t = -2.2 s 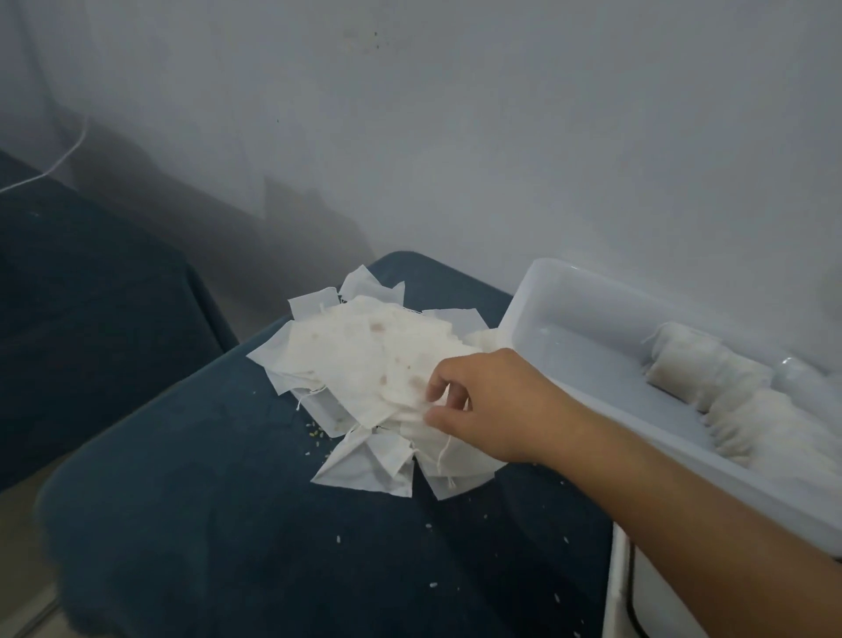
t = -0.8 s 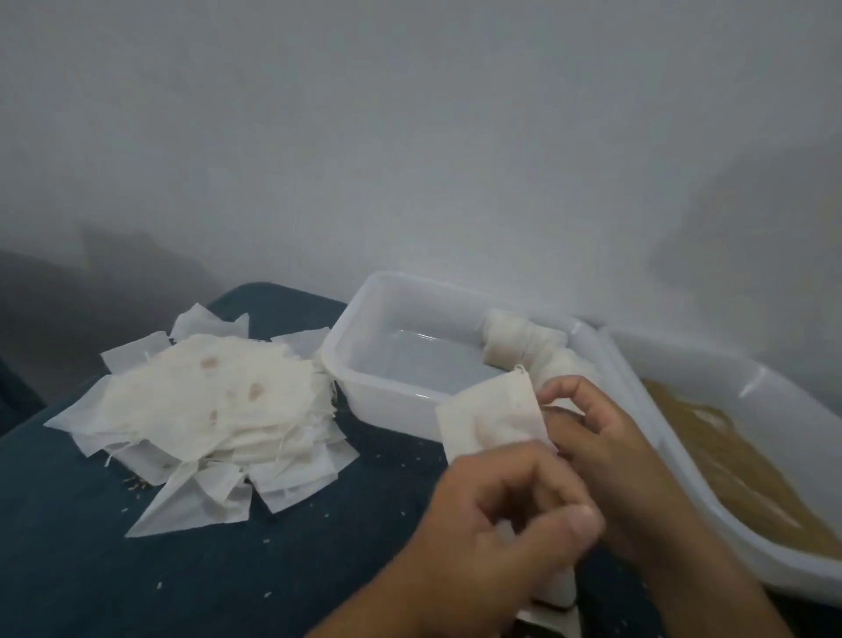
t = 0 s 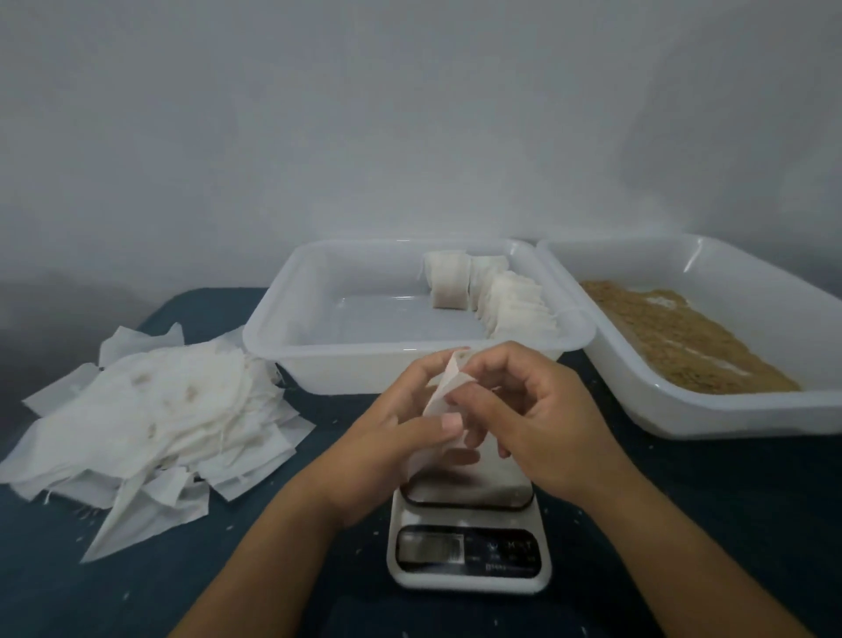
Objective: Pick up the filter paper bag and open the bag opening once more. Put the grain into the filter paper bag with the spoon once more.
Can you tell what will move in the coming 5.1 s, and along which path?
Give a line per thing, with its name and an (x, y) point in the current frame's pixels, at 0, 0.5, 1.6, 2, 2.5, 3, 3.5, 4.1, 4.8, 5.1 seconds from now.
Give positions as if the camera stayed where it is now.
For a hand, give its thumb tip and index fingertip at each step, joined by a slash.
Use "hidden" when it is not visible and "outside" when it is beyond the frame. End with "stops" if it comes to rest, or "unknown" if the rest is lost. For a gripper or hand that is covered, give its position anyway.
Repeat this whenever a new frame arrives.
white filter paper bag: (443, 408) (440, 407) (493, 400) (487, 387) (471, 383) (476, 384) (476, 384) (496, 394) (448, 364) (449, 365)
clear plastic scoop: hidden hidden hidden hidden hidden (690, 324) (669, 320) (622, 302) (620, 233) (578, 281)
left hand: (466, 422)/(476, 364) (446, 427)/(468, 397) (539, 451)/(558, 426) (529, 410)/(516, 376) (512, 405)/(500, 377) (516, 407)/(506, 377) (516, 401)/(502, 379) (530, 410)/(506, 401) (488, 373)/(472, 349) (478, 378)/(464, 366)
right hand: (457, 386)/(458, 382) (463, 403)/(482, 403) (504, 402)/(513, 435) (681, 269)/(644, 279) (647, 362)/(649, 374) (727, 314)/(756, 335) (714, 320)/(726, 327) (624, 311)/(629, 296) (648, 249)/(648, 252) (650, 276)/(625, 285)

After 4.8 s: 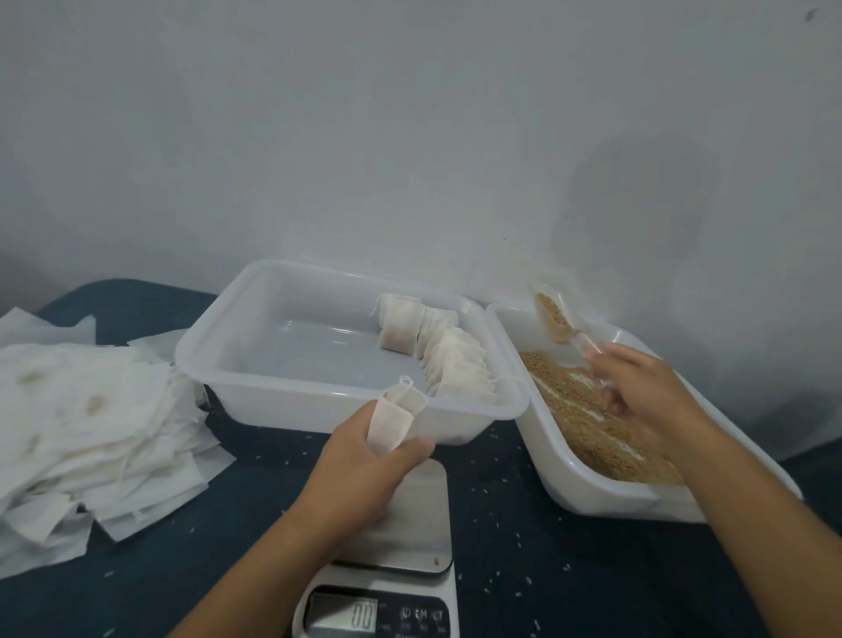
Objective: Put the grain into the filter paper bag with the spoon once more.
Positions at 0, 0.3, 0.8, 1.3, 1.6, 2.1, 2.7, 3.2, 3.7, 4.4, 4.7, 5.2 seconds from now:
white filter paper bag: (395, 421) (396, 420) (403, 431) (417, 445) (420, 443) (415, 435) (373, 450) (400, 459) (422, 432) (385, 491) (392, 490) (383, 479)
clear plastic scoop: (562, 322) (522, 367) (492, 435) (475, 441) (462, 433) (443, 412) (470, 308) (447, 297) (476, 327) (405, 368) (386, 387) (442, 349)
left hand: (432, 436)/(420, 410) (420, 438)/(408, 423) (424, 450)/(404, 436) (437, 466)/(423, 433) (442, 465)/(430, 427) (438, 454)/(421, 439) (410, 427)/(423, 423) (429, 438)/(460, 424) (417, 417)/(433, 418) (392, 459)/(399, 452) (382, 460)/(385, 462) (345, 429)/(347, 438)
right hand: (583, 342)/(581, 343) (585, 376)/(563, 376) (582, 445)/(554, 418) (557, 435)/(527, 404) (548, 416)/(514, 391) (538, 386)/(503, 349) (507, 415)/(520, 413) (422, 415)/(443, 407) (453, 427)/(465, 418) (414, 461)/(423, 434) (413, 467)/(425, 439) (453, 412)/(461, 412)

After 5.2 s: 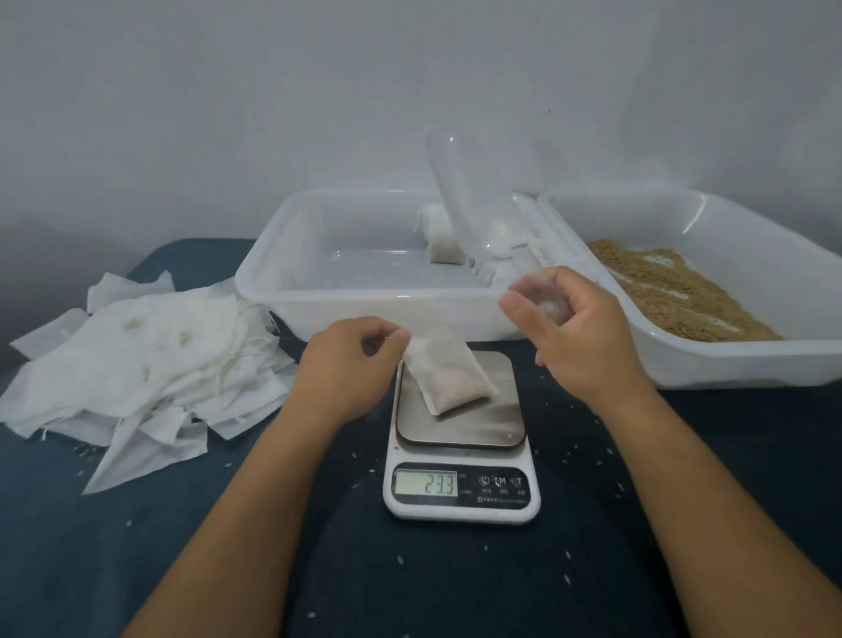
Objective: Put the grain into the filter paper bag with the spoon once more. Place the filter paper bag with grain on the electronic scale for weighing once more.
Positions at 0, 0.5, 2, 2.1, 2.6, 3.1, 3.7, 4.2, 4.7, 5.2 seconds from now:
white filter paper bag: (447, 372) (447, 372) (449, 343) (451, 341) (448, 345) (486, 287) (601, 210) (603, 211) (611, 209) (617, 210)
clear plastic scoop: (483, 217) (537, 182) hidden hidden hidden hidden (646, 300) stops
left hand: (402, 329)/(406, 338) (360, 308)/(359, 328) (426, 311)/(423, 321) (428, 311)/(425, 323) (429, 311)/(426, 322) (501, 322)/(470, 292) (588, 233)/(573, 226) (608, 227)/(576, 205) (611, 224)/(584, 200) (617, 225)/(591, 201)
right hand: (506, 290)/(515, 289) (543, 264)/(547, 271) (633, 301)/(640, 295) (631, 292)/(637, 291) (461, 322)/(453, 300) (497, 250)/(507, 256) (639, 199)/(635, 210) (642, 215)/(638, 228) (641, 216)/(642, 225) (644, 218)/(647, 228)

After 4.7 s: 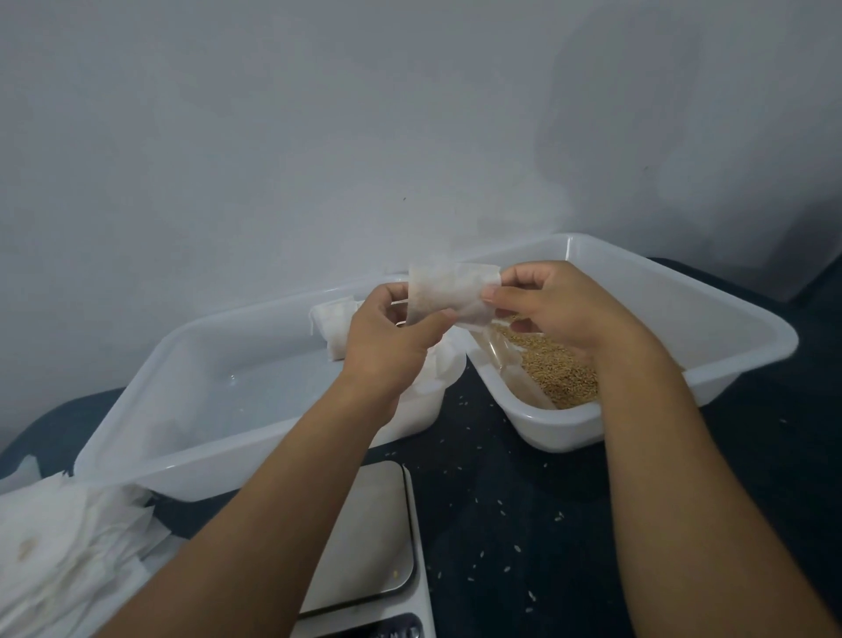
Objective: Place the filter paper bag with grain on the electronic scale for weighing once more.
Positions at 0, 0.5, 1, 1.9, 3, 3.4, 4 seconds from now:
white filter paper bag: (453, 293) (459, 293) (462, 291) (346, 460) (338, 518) (338, 518) (331, 529)
left hand: (453, 310)/(425, 291) (459, 310)/(433, 290) (462, 309)/(436, 292) (328, 432)/(338, 435) (249, 476)/(253, 487) (259, 480)/(260, 482) (305, 483)/(292, 461)
right hand: (480, 294)/(483, 303) (485, 295)/(488, 305) (490, 292)/(491, 301) (318, 433)/(304, 399) (324, 394)/(329, 382) (347, 456)/(357, 435) (312, 476)/(288, 427)

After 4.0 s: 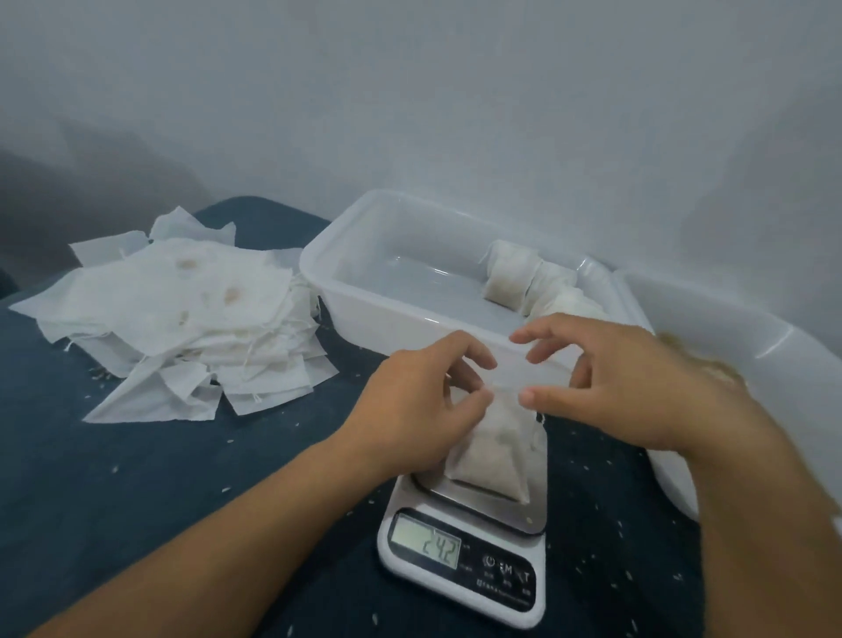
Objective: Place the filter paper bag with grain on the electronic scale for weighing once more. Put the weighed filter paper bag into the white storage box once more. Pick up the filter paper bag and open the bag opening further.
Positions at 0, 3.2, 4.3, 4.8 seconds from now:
white filter paper bag: (493, 445) hidden (516, 280) (516, 280)
stained white filter paper bag: (241, 297) hidden hidden (456, 385)

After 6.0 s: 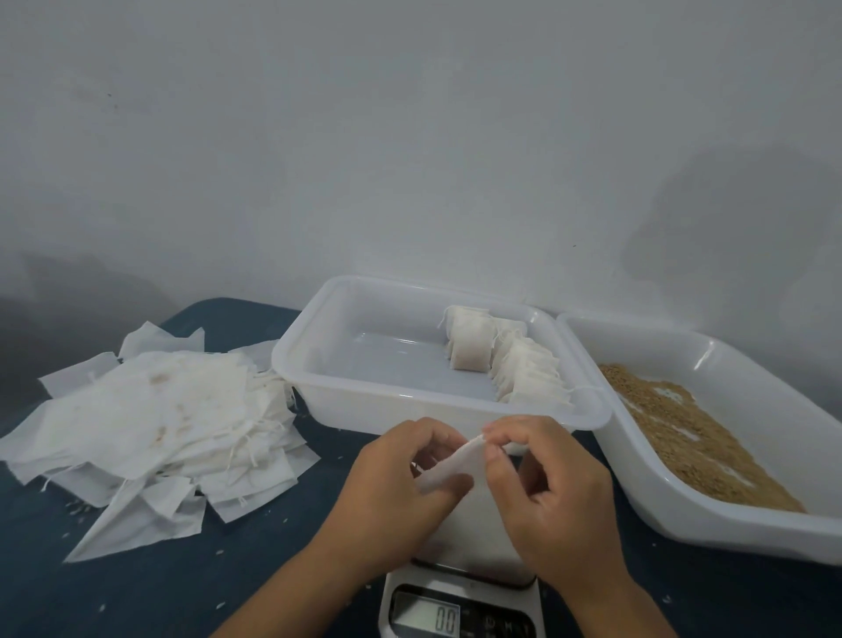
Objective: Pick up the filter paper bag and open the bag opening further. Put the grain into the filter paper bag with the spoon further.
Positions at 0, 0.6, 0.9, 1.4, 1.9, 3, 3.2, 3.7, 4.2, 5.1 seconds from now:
stained white filter paper bag: (458, 474) (445, 454) (447, 458) (447, 442) (445, 446) (449, 497) (432, 506) (450, 476) (510, 462) (492, 465)
left hand: (469, 476)/(469, 455) (459, 454)/(459, 447) (453, 460)/(452, 443) (445, 453)/(447, 453) (440, 452)/(444, 451) (469, 533)/(491, 484) (458, 546)/(494, 513) (481, 523)/(482, 487) (548, 488)/(530, 452) (536, 493)/(527, 465)
right hand: (491, 444)/(486, 442) (470, 462)/(468, 458) (470, 466)/(468, 472) (470, 458)/(466, 430) (479, 448)/(472, 445) (467, 482)/(462, 514) (453, 501)/(456, 543) (560, 432)/(507, 446) (685, 371)/(681, 364) (660, 427)/(668, 406)

